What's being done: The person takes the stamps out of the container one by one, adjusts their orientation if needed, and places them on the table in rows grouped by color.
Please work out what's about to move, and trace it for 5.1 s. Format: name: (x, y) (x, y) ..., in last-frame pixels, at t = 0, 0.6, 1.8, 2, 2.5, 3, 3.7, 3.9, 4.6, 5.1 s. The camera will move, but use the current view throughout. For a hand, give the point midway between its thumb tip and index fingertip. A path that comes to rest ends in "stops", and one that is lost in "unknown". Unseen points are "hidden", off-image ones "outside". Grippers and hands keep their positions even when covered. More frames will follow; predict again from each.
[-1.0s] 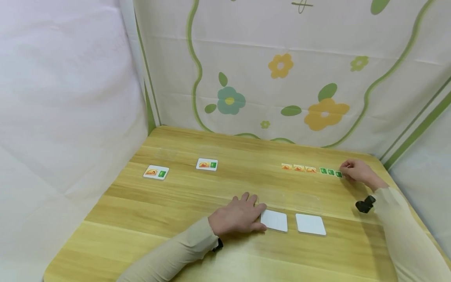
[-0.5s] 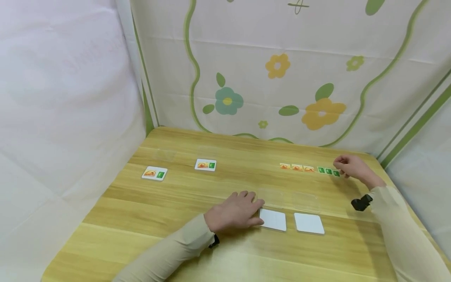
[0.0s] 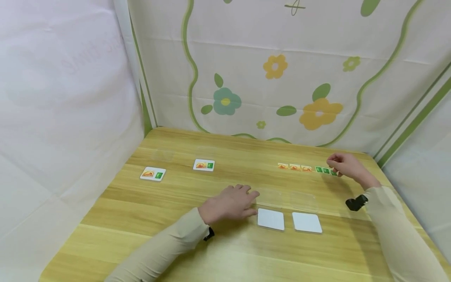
left hand: (258, 207) (253, 196) (232, 177) (229, 175) (223, 168) (214, 162) (203, 160) (201, 161) (201, 162) (201, 165)
right hand: (329, 162) (321, 163) (297, 168) (292, 168) (279, 169) (262, 167) (243, 165) (237, 166) (224, 166) (215, 169)

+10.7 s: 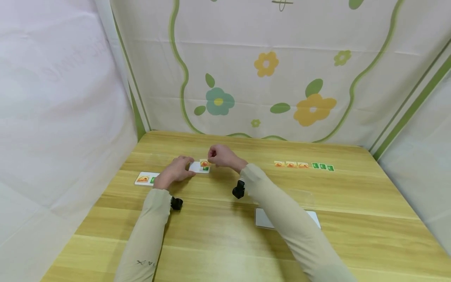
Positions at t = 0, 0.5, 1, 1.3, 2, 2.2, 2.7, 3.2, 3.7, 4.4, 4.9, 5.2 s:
orange stamp: (204, 164) (212, 163) (219, 162) (226, 160) (236, 157) (239, 156) (246, 157) (253, 158) (259, 161) (266, 162) stops
right hand: (208, 161) (216, 160) (223, 159) (229, 157) (240, 154) (243, 153) (251, 154) (258, 156) (264, 158) (271, 159) stops

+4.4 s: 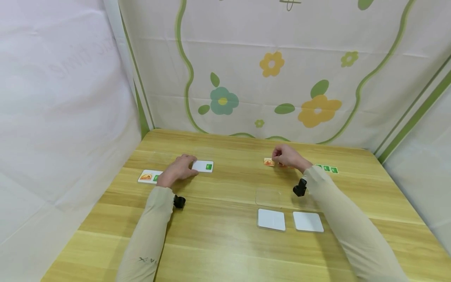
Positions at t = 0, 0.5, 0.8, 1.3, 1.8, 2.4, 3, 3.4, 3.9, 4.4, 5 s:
right hand: (274, 160) (275, 161) (274, 161) (274, 161) (275, 162) (276, 162) (272, 158) (265, 156) (256, 157) (246, 158) (234, 161)

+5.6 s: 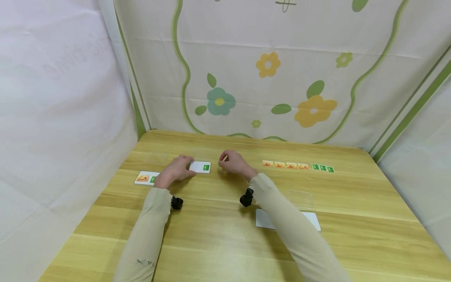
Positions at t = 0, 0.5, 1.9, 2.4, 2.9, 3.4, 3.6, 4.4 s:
right hand: (219, 163) (212, 165) (206, 168) (207, 169) (207, 168) (208, 167) (208, 166) (213, 162)

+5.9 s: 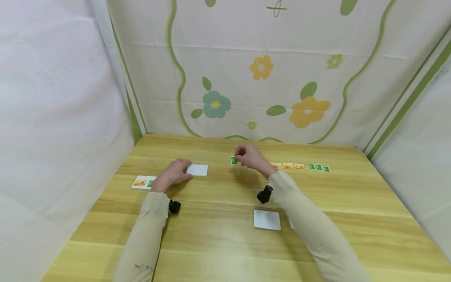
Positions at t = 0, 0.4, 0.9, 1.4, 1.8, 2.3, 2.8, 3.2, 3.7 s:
green stamp: (234, 160) (243, 158) (254, 158) (264, 159) (269, 158) (278, 159) (290, 160) (297, 158) (305, 157)
right hand: (235, 157) (243, 156) (255, 155) (265, 155) (271, 156) (281, 156) (293, 157) (300, 154) (309, 153)

